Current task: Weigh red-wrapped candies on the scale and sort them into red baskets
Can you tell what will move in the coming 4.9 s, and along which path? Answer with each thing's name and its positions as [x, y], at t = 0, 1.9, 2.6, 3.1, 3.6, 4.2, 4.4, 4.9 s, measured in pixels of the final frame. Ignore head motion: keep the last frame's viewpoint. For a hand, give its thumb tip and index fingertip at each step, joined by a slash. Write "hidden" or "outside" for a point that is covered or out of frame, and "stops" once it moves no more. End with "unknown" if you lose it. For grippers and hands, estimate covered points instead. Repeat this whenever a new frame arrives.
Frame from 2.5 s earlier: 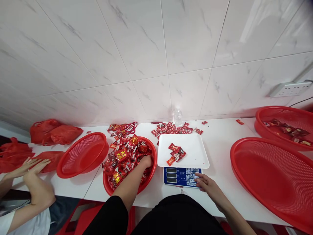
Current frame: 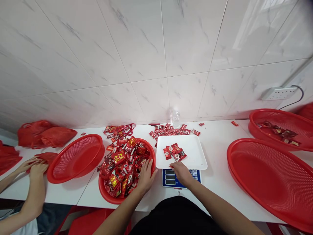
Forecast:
first bunch of red-wrapped candies: [175, 153] [216, 154] [249, 181] stops
second bunch of red-wrapped candies: hidden hidden hidden hidden hidden hidden [144, 158] [140, 146]
left hand: [156, 170]/[153, 160] [151, 163]/[153, 165] [150, 167]/[147, 157] [151, 167]/[149, 158] [149, 159]/[144, 148] [148, 162]/[149, 155] [145, 159]/[146, 155] [143, 147]/[142, 145]
right hand: [173, 167]/[170, 165] [219, 145]/[216, 149] [246, 165]/[257, 158] [201, 169]/[200, 161] [198, 173]/[197, 165] [198, 175]/[196, 168] stops

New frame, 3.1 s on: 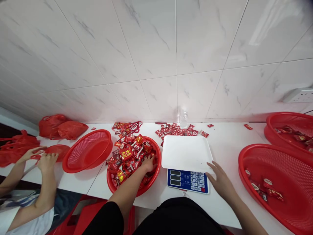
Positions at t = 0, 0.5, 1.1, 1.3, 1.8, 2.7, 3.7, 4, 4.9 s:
second bunch of red-wrapped candies: hidden hidden hidden [151, 156] [148, 143] [181, 155] stops
left hand: [157, 164]/[155, 155] [155, 157]/[150, 145] [154, 159]/[155, 153] [151, 156]/[152, 153] [150, 144]/[149, 142] [163, 150]/[163, 144] [150, 147]/[147, 143] [167, 146]/[164, 142] [164, 147]/[163, 141]
right hand: [209, 172]/[208, 163] [205, 176]/[204, 167] [205, 177]/[203, 170] [206, 177]/[204, 170] [207, 177]/[204, 170] [207, 178]/[204, 171] stops

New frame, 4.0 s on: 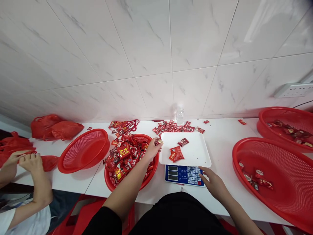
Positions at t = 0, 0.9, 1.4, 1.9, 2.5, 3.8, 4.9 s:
left hand: [163, 142]/[160, 139] [160, 144]/[160, 139] [151, 159]/[151, 158] unknown
right hand: [201, 174]/[198, 168] [202, 174]/[198, 167] [200, 175]/[197, 168] [199, 176]/[196, 169] [200, 176]/[196, 169] [186, 148]/[183, 141] [191, 155]/[187, 149]

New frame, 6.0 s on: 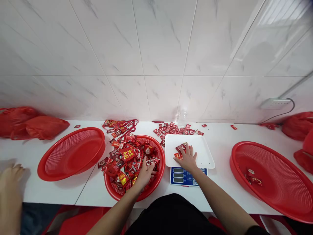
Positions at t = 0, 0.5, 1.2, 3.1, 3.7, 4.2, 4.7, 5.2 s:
second bunch of red-wrapped candies: [181, 151] [182, 152] [187, 154] hidden [77, 156] stops
left hand: [155, 163]/[145, 157] [157, 164]/[155, 158] [173, 157]/[176, 157] unknown
right hand: [175, 157]/[180, 147] [179, 154]/[179, 150] [184, 147]/[183, 147] [199, 169]/[196, 163] [189, 173]/[188, 168] [187, 174]/[186, 169] [180, 173]/[176, 175] [181, 176]/[177, 181]

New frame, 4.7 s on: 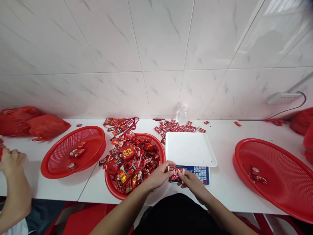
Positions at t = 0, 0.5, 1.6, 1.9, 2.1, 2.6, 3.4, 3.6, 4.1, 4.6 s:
red and white candy packet: [176, 174] [178, 174] [193, 155] stops
bunch of dark red candy packets: hidden hidden hidden hidden hidden hidden [173, 153] [180, 153] [178, 150] [178, 150]
red and gold candy packet: hidden hidden hidden hidden hidden [157, 164] [170, 145] [173, 145] [155, 171] hidden
left hand: [174, 171]/[175, 164] [177, 173]/[177, 167] [156, 154]/[152, 156] [160, 162]/[155, 153] [160, 162]/[157, 154] [159, 171]/[160, 166] [171, 141]/[168, 136] [172, 141]/[170, 136] [158, 163]/[159, 156] [162, 162]/[160, 155]
right hand: [180, 172]/[175, 174] [180, 174]/[177, 179] [188, 171]/[185, 171] [187, 172]/[183, 172] [187, 173]/[183, 173] [188, 174]/[185, 174] [191, 174]/[187, 174] [192, 174]/[189, 174] [187, 175]/[185, 175] [190, 177]/[187, 176]

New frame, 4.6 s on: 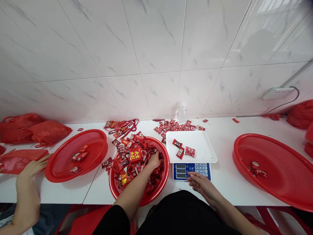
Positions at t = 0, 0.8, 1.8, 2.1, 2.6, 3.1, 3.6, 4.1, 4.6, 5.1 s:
left hand: [164, 161]/[162, 154] [159, 153]/[157, 150] [169, 149]/[168, 144] [168, 172]/[165, 159] [165, 182]/[167, 163] [167, 175]/[166, 162] [143, 140]/[139, 133] [150, 155]/[150, 148] [139, 156]/[133, 149] [157, 172]/[158, 163]
right hand: [191, 174]/[189, 173] [190, 173]/[187, 173] [190, 168]/[189, 165] [178, 162]/[175, 153] [182, 154]/[180, 147] [178, 152]/[178, 143] [186, 163]/[185, 153] [190, 169]/[188, 160] [188, 172]/[186, 163] [188, 176]/[185, 167]

